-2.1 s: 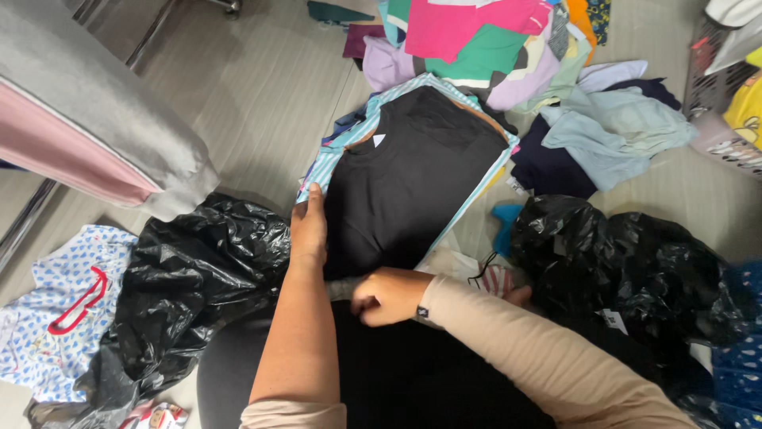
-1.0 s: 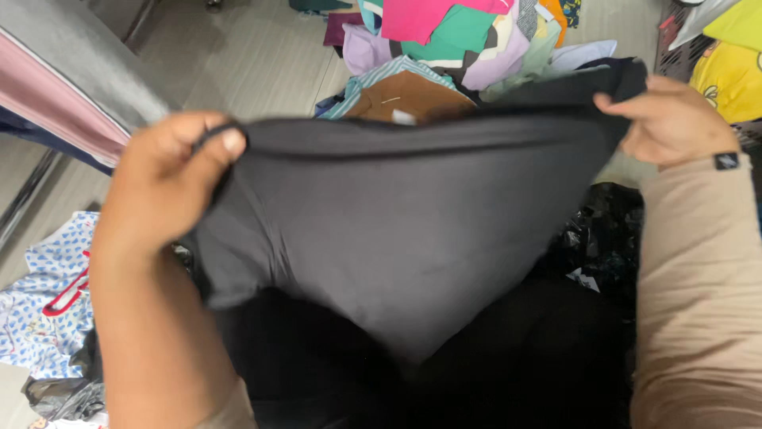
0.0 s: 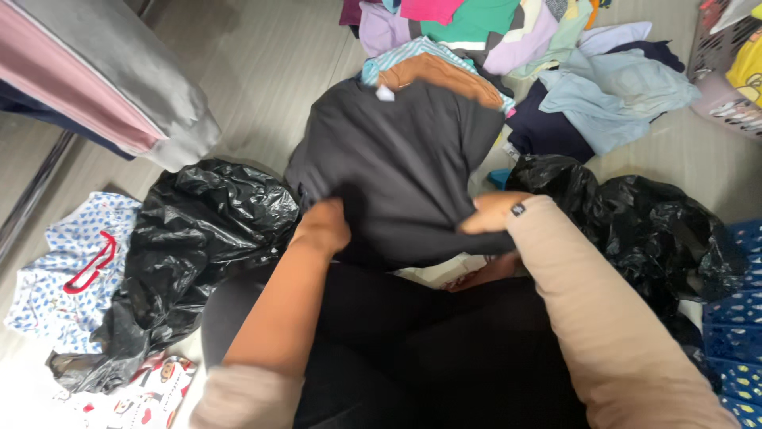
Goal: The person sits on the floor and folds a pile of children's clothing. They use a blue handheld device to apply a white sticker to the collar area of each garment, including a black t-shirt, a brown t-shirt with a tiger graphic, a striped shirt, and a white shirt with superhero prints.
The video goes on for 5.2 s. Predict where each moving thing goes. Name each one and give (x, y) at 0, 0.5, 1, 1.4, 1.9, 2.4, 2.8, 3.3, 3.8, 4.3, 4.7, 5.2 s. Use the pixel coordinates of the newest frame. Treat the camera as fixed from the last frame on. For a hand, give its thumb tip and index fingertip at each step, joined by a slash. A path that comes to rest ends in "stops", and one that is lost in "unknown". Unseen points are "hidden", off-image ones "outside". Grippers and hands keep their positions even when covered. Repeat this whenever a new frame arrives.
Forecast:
black t-shirt: (399, 173) (390, 211) (394, 220) (393, 211) stops
blue tagging gun: (499, 179) (499, 179) (499, 179) (499, 179) (499, 179) (499, 179) (499, 179) (499, 179) (499, 179) (506, 186) (522, 169) (437, 213)
small white paper tag: hidden hidden hidden hidden hidden hidden hidden (577, 200) (433, 208) (412, 195) (410, 189) (400, 184)
left hand: (340, 225)/(336, 222) (403, 193)/(392, 154) (398, 196)/(394, 160) (403, 199)/(401, 169) (409, 200)/(400, 163) (409, 198)/(398, 163) (408, 199)/(398, 163) (421, 209)/(410, 171) (430, 205)/(428, 197) (409, 191)/(402, 186) (405, 184)/(401, 182) (400, 177)/(398, 178)
right hand: (459, 228)/(474, 215) (409, 157)/(412, 143) (408, 190)/(403, 178) (411, 211)/(410, 202) (542, 214)/(529, 216) (563, 210)/(563, 212) (579, 195)/(586, 202) (569, 196)/(574, 201) (484, 198)/(464, 178) (483, 207)/(512, 208) (509, 183)/(526, 187) (412, 217)/(409, 220)

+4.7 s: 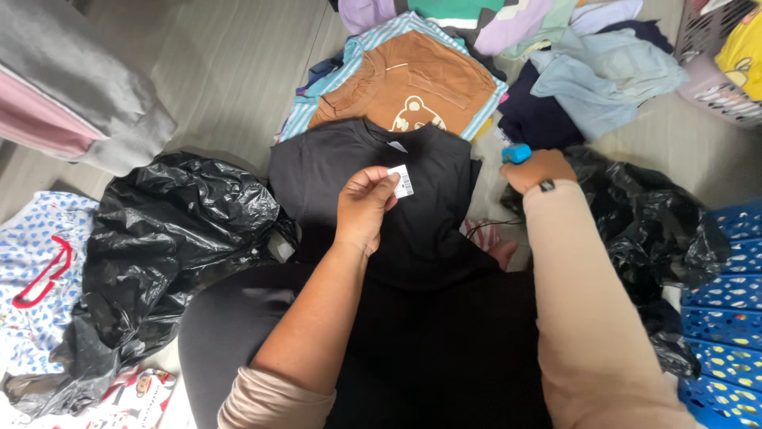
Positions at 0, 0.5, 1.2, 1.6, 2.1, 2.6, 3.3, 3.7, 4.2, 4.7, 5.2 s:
black t-shirt: (381, 205) (381, 205) (381, 205) (392, 200) (375, 207) (379, 215) (377, 220) (380, 223) (375, 206) (386, 202) (409, 206)
blue tagging gun: (517, 156) (433, 208) (426, 211) (504, 172) (457, 190) (453, 196) (449, 201) (428, 208) (494, 171) (507, 177) (507, 177)
small white paper tag: (401, 181) (393, 177) (392, 190) (475, 134) (419, 159) (419, 161) (410, 170) (397, 173) (340, 167) (333, 168) hidden
left hand: (396, 175)/(391, 173) (391, 169)/(389, 170) (385, 176)/(390, 181) (398, 159)/(393, 126) (403, 146)/(402, 143) (408, 159)/(411, 159) (399, 166)/(402, 166) (388, 169)/(389, 165) (303, 163)/(277, 178) (347, 218)/(308, 199) (282, 211)/(261, 188)
right hand: (503, 171)/(519, 175) (407, 213)/(403, 216) (402, 209)/(405, 215) (477, 168)/(468, 171) (428, 192)/(422, 196) (421, 196)/(418, 200) (427, 210)/(422, 226) (412, 209)/(422, 206) (480, 184)/(510, 178) (463, 169)/(454, 164) (545, 192)/(549, 155)

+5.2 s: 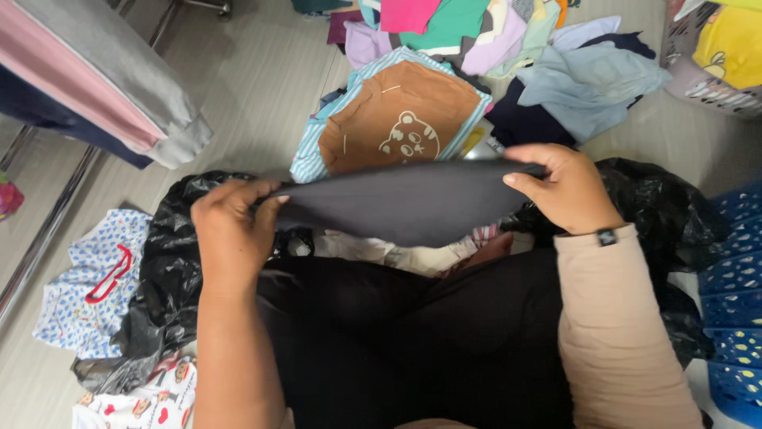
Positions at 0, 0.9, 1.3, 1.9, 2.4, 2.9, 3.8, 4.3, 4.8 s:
black t-shirt: (402, 203) outside outside hidden hidden hidden hidden hidden hidden
brown tiger t-shirt: (399, 122) (399, 122) (399, 122) (375, 120) (375, 142) (381, 159) (393, 147) (366, 144) (371, 150)
left hand: (287, 196)/(270, 177) (308, 168)/(312, 167) (367, 188)/(354, 182) (329, 170)/(325, 174) (406, 241)/(428, 237) (271, 170)/(286, 165) (238, 80)/(231, 93) (290, 179)/(281, 178) (309, 212)/(302, 201)
right hand: (511, 174)/(511, 143) outside (421, 149)/(426, 145) (349, 219)/(348, 217) (394, 171)/(379, 156) (469, 139)/(483, 118) (570, 87)/(555, 75) (448, 179)/(455, 178) (445, 182)/(459, 167)

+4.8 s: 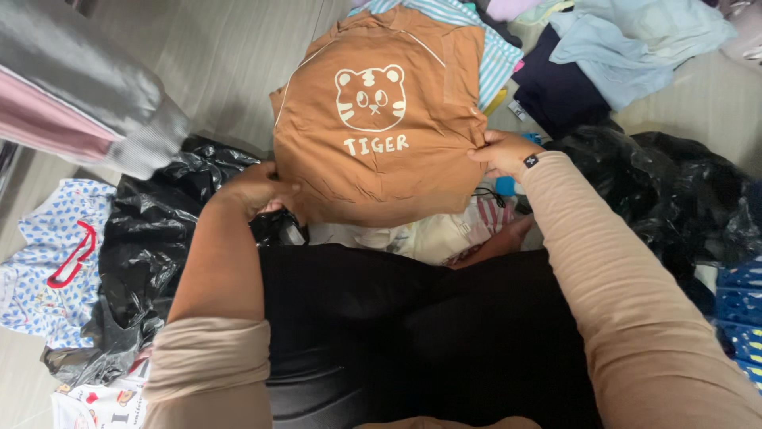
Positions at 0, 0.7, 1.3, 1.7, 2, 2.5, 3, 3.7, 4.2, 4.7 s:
brown tiger t-shirt: (379, 119) (378, 125) (371, 129) (379, 128) (389, 127) (399, 166) (394, 143) (404, 160) stops
small white paper tag: hidden hidden hidden hidden hidden hidden hidden hidden outside (598, 313)
left hand: (303, 186)/(294, 172) (332, 215)/(302, 182) (422, 201)/(422, 199) (375, 191)/(376, 212) (392, 202)/(398, 184) (456, 248)/(439, 216) (407, 191)/(384, 134) (554, 292)/(551, 283) (627, 378)/(630, 377) (586, 319)/(592, 303)
right hand: (461, 156)/(476, 136) (460, 161)/(459, 141) (426, 183)/(433, 157) (462, 165)/(468, 145) (496, 166)/(510, 147) (504, 220)/(515, 206) (502, 209)/(505, 186) (642, 428)/(649, 419) outside (617, 324)/(611, 315)

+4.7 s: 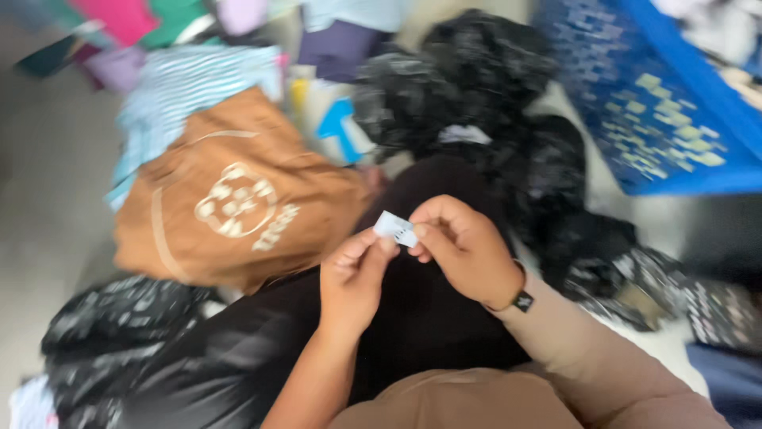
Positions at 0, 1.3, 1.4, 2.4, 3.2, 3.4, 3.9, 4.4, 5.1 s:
brown tiger t-shirt: (238, 200) (238, 200) (238, 200) (238, 200) (242, 204) (220, 231) (174, 254) (165, 262) (176, 256)
blue tagging gun: (341, 126) (328, 83) (270, 92) (219, 226) (258, 135) (229, 163) (188, 230) (187, 229) (173, 232)
small white paper tag: (396, 229) (168, 227) (178, 220) (205, 220) (240, 107) (208, 147) (204, 223) (204, 217) (197, 217)
left hand: (387, 241)/(387, 225) (145, 226)/(144, 232) (153, 220)/(150, 225) (161, 220)/(166, 222) (210, 131)/(210, 134) (178, 204)/(165, 193) (190, 256)/(142, 220) (177, 263)/(126, 218) (189, 258)/(142, 217)
right hand: (417, 227)/(409, 223) (319, 116)/(331, 94) (290, 133)/(276, 113) (203, 237)/(212, 243) (242, 132)/(237, 145) (215, 168)/(215, 181) (177, 244)/(182, 249) (185, 234)/(196, 240) (169, 241)/(185, 250)

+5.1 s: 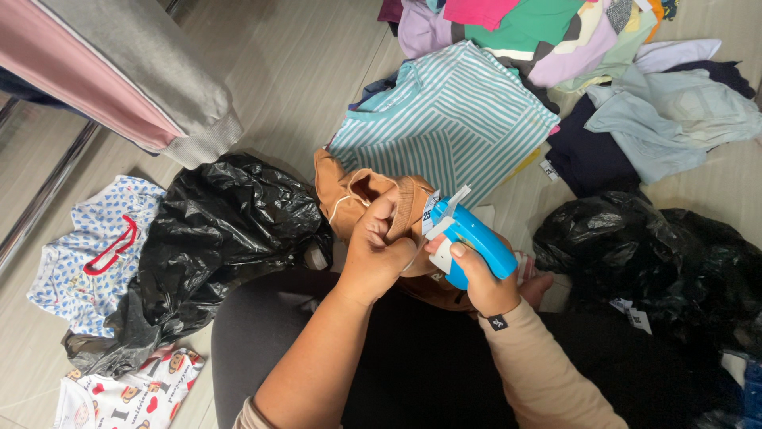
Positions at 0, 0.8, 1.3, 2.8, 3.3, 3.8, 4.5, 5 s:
brown tiger t-shirt: (381, 220) (379, 228) (378, 229) (509, 258) (545, 91) (427, 197) (432, 201) (462, 220)
blue tagging gun: (467, 241) (461, 250) (456, 255) hidden (535, 232) (535, 232) hidden hidden
small white paper tag: (430, 211) (416, 229) (420, 226) (617, 141) (517, 212) (463, 250) (472, 266) (502, 324)
left hand: (408, 243)/(413, 184) (399, 210)/(399, 213) (411, 217)/(409, 214) (404, 285)/(402, 276) (329, 50)/(337, 58) (365, 187)/(345, 175) (335, 191)/(328, 188) (364, 218)/(351, 188)
right hand: (447, 238)/(438, 248) (450, 250)/(435, 260) (444, 251)/(420, 273) (610, 219)/(615, 179) (738, 56)/(749, 35) (526, 210)/(521, 204) (519, 184)/(535, 183) (600, 181)/(599, 152)

